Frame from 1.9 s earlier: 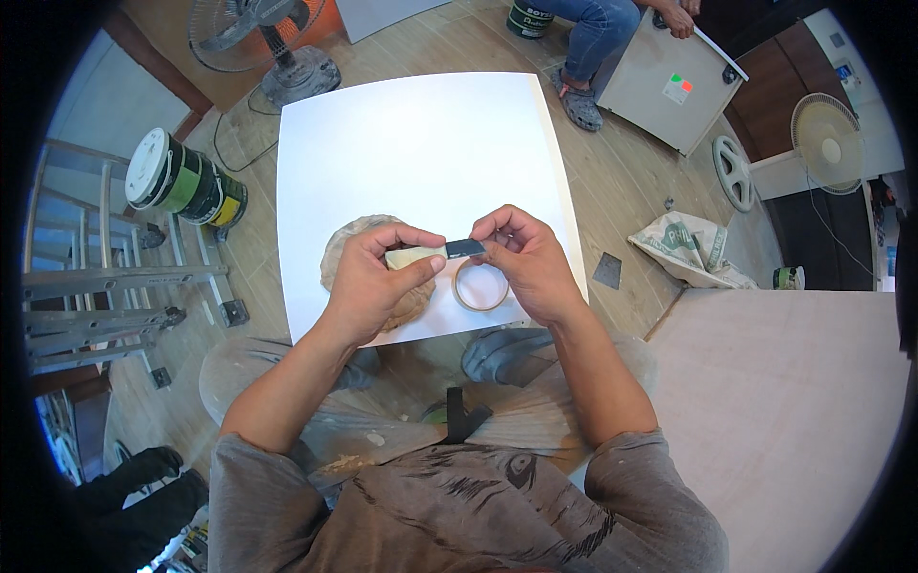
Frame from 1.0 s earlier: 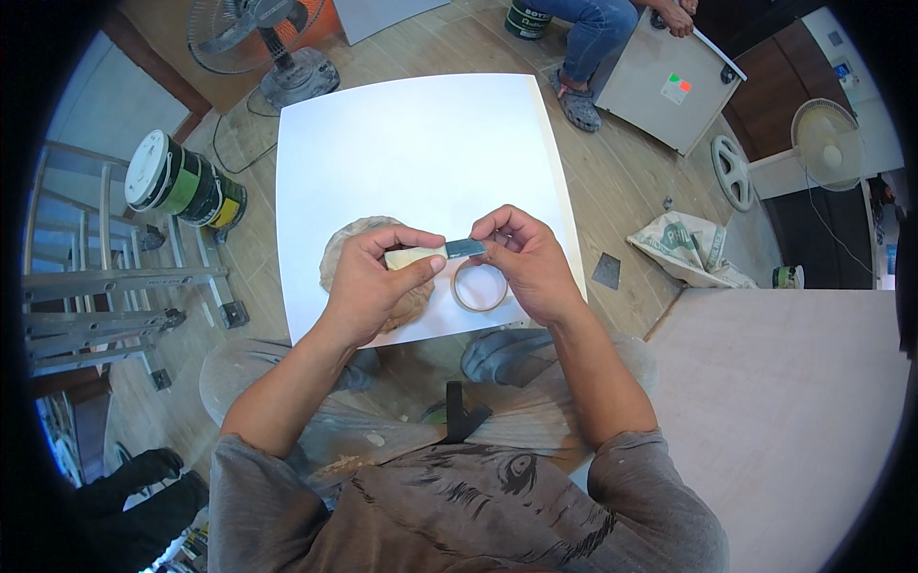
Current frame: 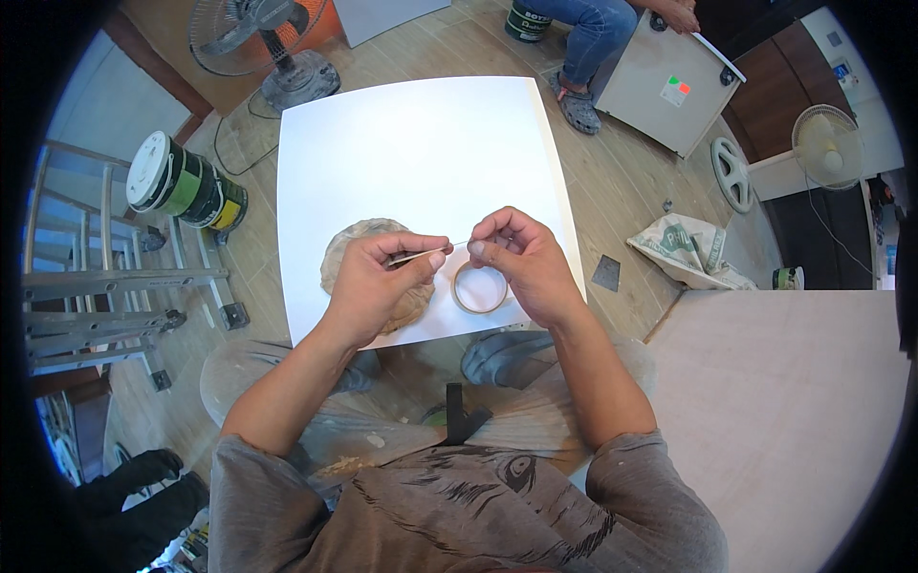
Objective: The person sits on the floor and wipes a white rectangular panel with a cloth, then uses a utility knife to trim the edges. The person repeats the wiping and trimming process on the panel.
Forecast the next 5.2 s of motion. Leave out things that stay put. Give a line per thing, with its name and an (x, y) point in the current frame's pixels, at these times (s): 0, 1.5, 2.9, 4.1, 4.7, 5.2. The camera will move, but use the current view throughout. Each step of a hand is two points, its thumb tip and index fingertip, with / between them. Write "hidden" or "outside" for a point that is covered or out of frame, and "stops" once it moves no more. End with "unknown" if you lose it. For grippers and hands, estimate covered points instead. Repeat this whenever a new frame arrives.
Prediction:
utility blade with tape-wrapped handle: (433, 252) (448, 253) (451, 243) (426, 259) (414, 258) (426, 256)
beige wiping cloth: (373, 269) (373, 269) (373, 269) (383, 273) (405, 279) (422, 292)
left hand: (441, 261)/(445, 249) (447, 268)/(445, 262) (448, 284)/(437, 278) (371, 241)/(361, 230) (373, 244)/(388, 250) (398, 268)/(400, 273)
right hand: (475, 248)/(479, 238) (463, 247)/(463, 245) (458, 256)/(459, 249) (434, 260)/(434, 266) (417, 258)/(426, 260) (420, 262)/(423, 262)

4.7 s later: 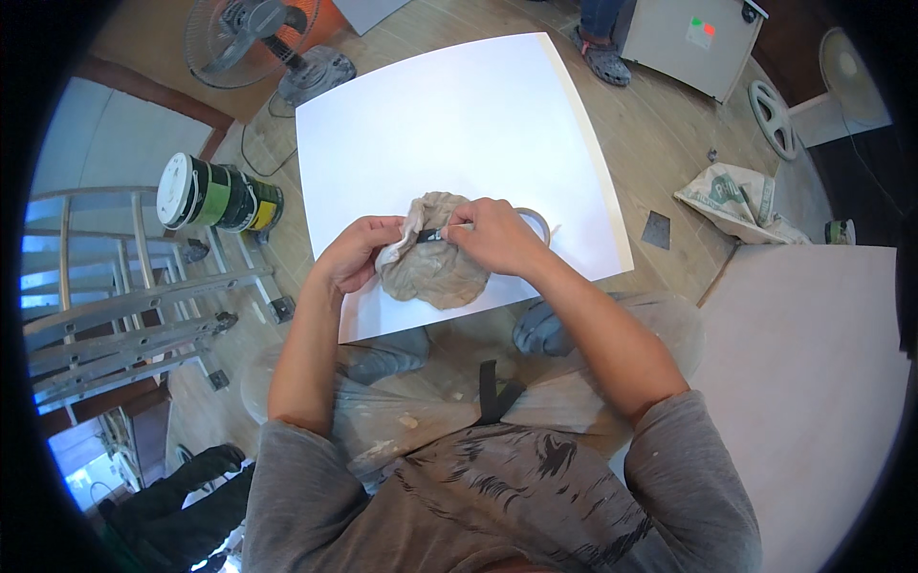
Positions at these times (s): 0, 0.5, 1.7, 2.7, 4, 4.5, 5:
utility blade with tape-wrapped handle: (445, 233) (457, 230) hidden (447, 223) (394, 191) (423, 213) (428, 227)
beige wiping cloth: (430, 256) (444, 268) (444, 269) (421, 245) (474, 211) (454, 213) (444, 222)
left hand: (401, 224)/(418, 228) (430, 245)/(433, 249) (431, 240)/(419, 243) (385, 228)/(396, 225) (392, 211)/(408, 213) (421, 222)/(436, 232) (429, 232)/(438, 245)
right hand: (447, 233)/(458, 234) (450, 236)/(456, 236) (456, 231)/(459, 227) (458, 221)/(462, 223) (485, 163)/(458, 177) (477, 187)/(443, 196) (444, 194)/(432, 207)

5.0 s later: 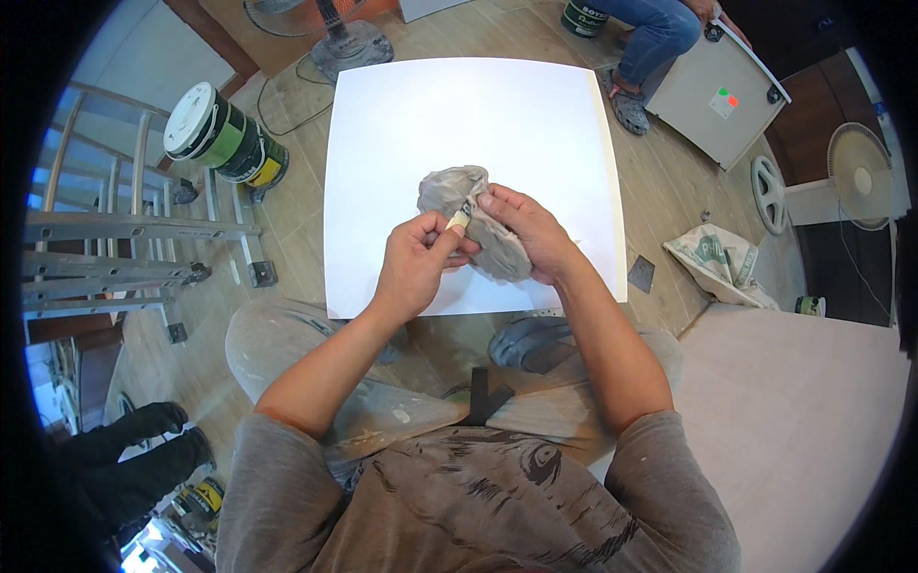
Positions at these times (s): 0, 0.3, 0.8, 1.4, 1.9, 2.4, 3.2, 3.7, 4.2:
utility blade with tape-wrapped handle: (459, 221) (464, 227) (462, 227) hidden hidden hidden (481, 226) (470, 202) (464, 216)
beige wiping cloth: (478, 219) (485, 233) (474, 230) (459, 208) (464, 211) (460, 212) (485, 212) (497, 208) (492, 219)
left hand: (459, 225)/(463, 241) (463, 232)/(467, 245) (468, 227)/(477, 250) (470, 215)/(488, 227) (474, 218)/(489, 227) (472, 216)/(489, 225) (474, 211)/(491, 221) (469, 214)/(489, 227) (466, 224)/(467, 231)
right hand: (485, 193)/(467, 203) (484, 209)/(471, 211) (476, 200)/(483, 210) (471, 191)/(480, 194) (474, 196)/(479, 193) (474, 199)/(480, 194) (470, 180)/(477, 185) (511, 176)/(490, 181) (504, 191)/(481, 191)

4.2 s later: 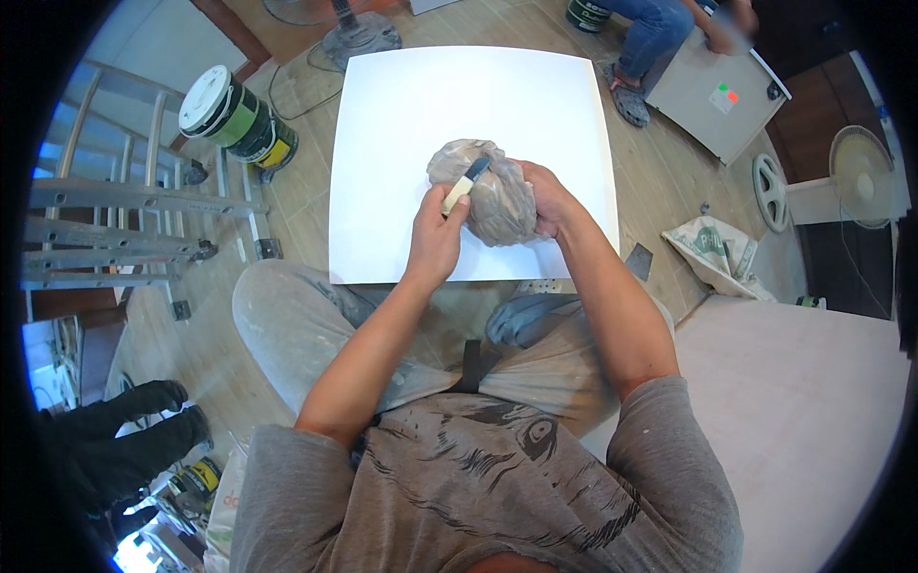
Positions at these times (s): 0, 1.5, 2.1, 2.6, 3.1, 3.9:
utility blade with tape-wrapped handle: (462, 188) (438, 201) (431, 214) (438, 222) (444, 221) (413, 177)
beige wiping cloth: (489, 192) (479, 234) (472, 257) (477, 256) (492, 251) (477, 205)
left hand: (463, 195)/(465, 203) (437, 198)/(432, 207) (447, 218)/(438, 228) (451, 222)/(443, 239) (454, 222)/(450, 235) (415, 178)/(420, 187)
right hand: (500, 166)/(479, 166) (478, 194)/(461, 210) (464, 228)/(474, 234) (477, 226)/(485, 223) (473, 220)/(484, 220) (495, 166)/(491, 163)

